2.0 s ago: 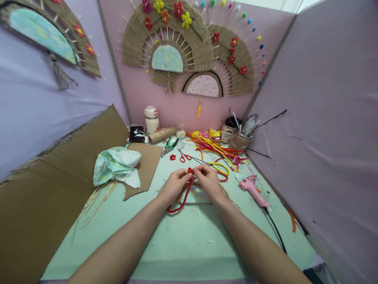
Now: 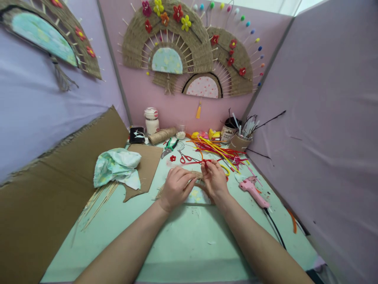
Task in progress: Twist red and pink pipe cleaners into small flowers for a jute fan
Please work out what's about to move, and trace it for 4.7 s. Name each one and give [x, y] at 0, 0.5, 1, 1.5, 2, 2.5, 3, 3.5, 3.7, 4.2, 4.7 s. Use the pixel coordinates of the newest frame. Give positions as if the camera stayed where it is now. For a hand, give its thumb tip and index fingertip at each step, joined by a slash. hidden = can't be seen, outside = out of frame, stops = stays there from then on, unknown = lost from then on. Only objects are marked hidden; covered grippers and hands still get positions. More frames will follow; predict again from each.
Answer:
red pipe cleaner: [200, 163] [179, 164] [180, 165] [178, 166] [179, 166] [178, 168] [180, 167] [179, 168] [179, 168] [180, 167] [188, 169]
left hand: [195, 181]/[198, 179] [189, 169]/[190, 172] [189, 169]/[187, 175] [187, 173]/[186, 172] [187, 171]/[186, 170] [191, 172]/[187, 167] [189, 170]/[187, 169] [190, 172]/[183, 168] [190, 172]/[184, 168] [191, 172]/[189, 170] [193, 183]/[194, 184]
right hand: [207, 161]/[210, 162] [192, 171]/[194, 171] [191, 173]/[191, 174] [191, 173]/[193, 173] [192, 172]/[194, 173] [192, 171]/[192, 172] [194, 169]/[194, 173] [192, 171]/[195, 177] [193, 171]/[195, 176] [192, 172]/[194, 178] [192, 173]/[191, 173]

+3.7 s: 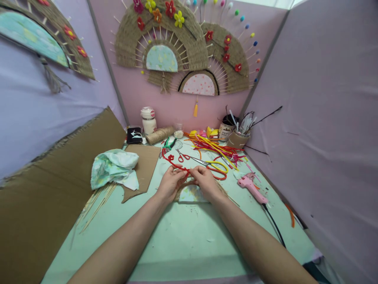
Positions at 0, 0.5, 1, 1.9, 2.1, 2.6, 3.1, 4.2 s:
red pipe cleaner: [177, 167] [177, 166] [185, 168] [197, 165] [197, 165] [195, 175] [197, 165] [197, 167]
left hand: [188, 171]/[181, 167] [189, 171]/[187, 169] [191, 182]/[192, 182] [191, 172]/[190, 172] [190, 171]/[189, 172] [184, 167]/[183, 168] [183, 167]/[185, 166] [185, 167]/[184, 164]
right hand: [190, 170]/[193, 175] [189, 171]/[192, 177] [189, 172]/[188, 172] [194, 163]/[196, 167] [192, 166]/[192, 170] [188, 173]/[185, 172] [195, 165]/[194, 167] [190, 169]/[189, 168]

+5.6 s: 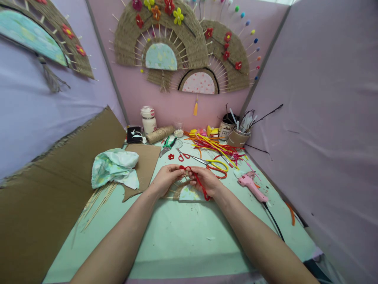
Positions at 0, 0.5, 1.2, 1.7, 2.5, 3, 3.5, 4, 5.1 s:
red pipe cleaner: [196, 176] [196, 175] [194, 180] [194, 179] [191, 181] [190, 181] [189, 177] [189, 169] [185, 176]
right hand: [190, 169]/[188, 169] [191, 168]/[189, 170] [189, 175]/[189, 177] [189, 173]/[189, 175] [189, 170]/[188, 170] [189, 171]/[188, 172] [191, 170]/[190, 170] [190, 168]/[191, 170] [188, 174]/[188, 175]

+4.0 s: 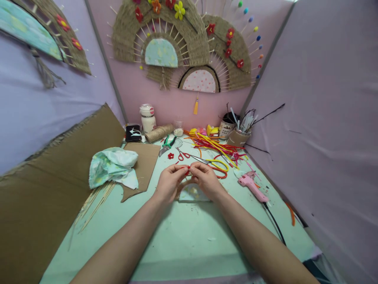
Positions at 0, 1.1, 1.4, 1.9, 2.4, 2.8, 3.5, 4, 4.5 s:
red pipe cleaner: [189, 169] [185, 176] [186, 169] [185, 167] [188, 167] [187, 171] [187, 167] [188, 171] [187, 170]
left hand: [189, 167]/[186, 169] [186, 174]/[186, 171] [185, 167]/[182, 169] [187, 169]/[186, 170] [190, 170]/[187, 169] [190, 169]/[187, 169] [188, 168]/[184, 168] [189, 170]/[184, 173] [191, 171]/[186, 174]

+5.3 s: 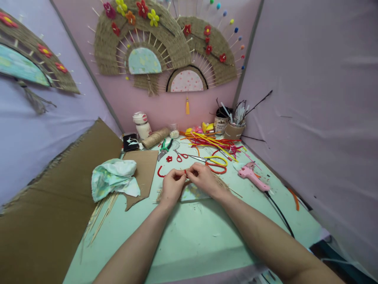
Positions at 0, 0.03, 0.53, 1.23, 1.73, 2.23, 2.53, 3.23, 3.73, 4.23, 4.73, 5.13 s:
red pipe cleaner: [185, 171] [185, 171] [186, 172] [185, 170] [185, 170] [184, 169] [184, 170] [184, 170] [184, 170] [184, 163] [183, 165] [191, 164]
right hand: [189, 172]/[190, 176] [189, 172]/[190, 176] [191, 171]/[194, 174] [188, 171]/[187, 171] [190, 171]/[192, 175] [190, 169]/[190, 173] [189, 169]/[188, 172] [187, 171]/[188, 177] [188, 171]/[188, 175] [193, 161]/[193, 165] [189, 167]/[189, 169] [190, 166]/[193, 171]

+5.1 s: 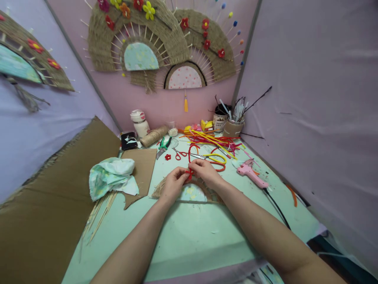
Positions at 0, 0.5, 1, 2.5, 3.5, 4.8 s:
red pipe cleaner: [190, 162] [186, 162] [190, 166] [189, 162] [182, 160] [185, 161]
left hand: [189, 174]/[189, 174] [187, 171]/[185, 170] [187, 174]/[184, 170] [187, 169]/[185, 166] [185, 169]/[183, 169] [184, 169]/[182, 168]
right hand: [189, 164]/[191, 169] [188, 165]/[187, 165] [188, 174]/[187, 167] [186, 165]/[188, 170] [184, 166]/[185, 168] [191, 163]/[188, 162]

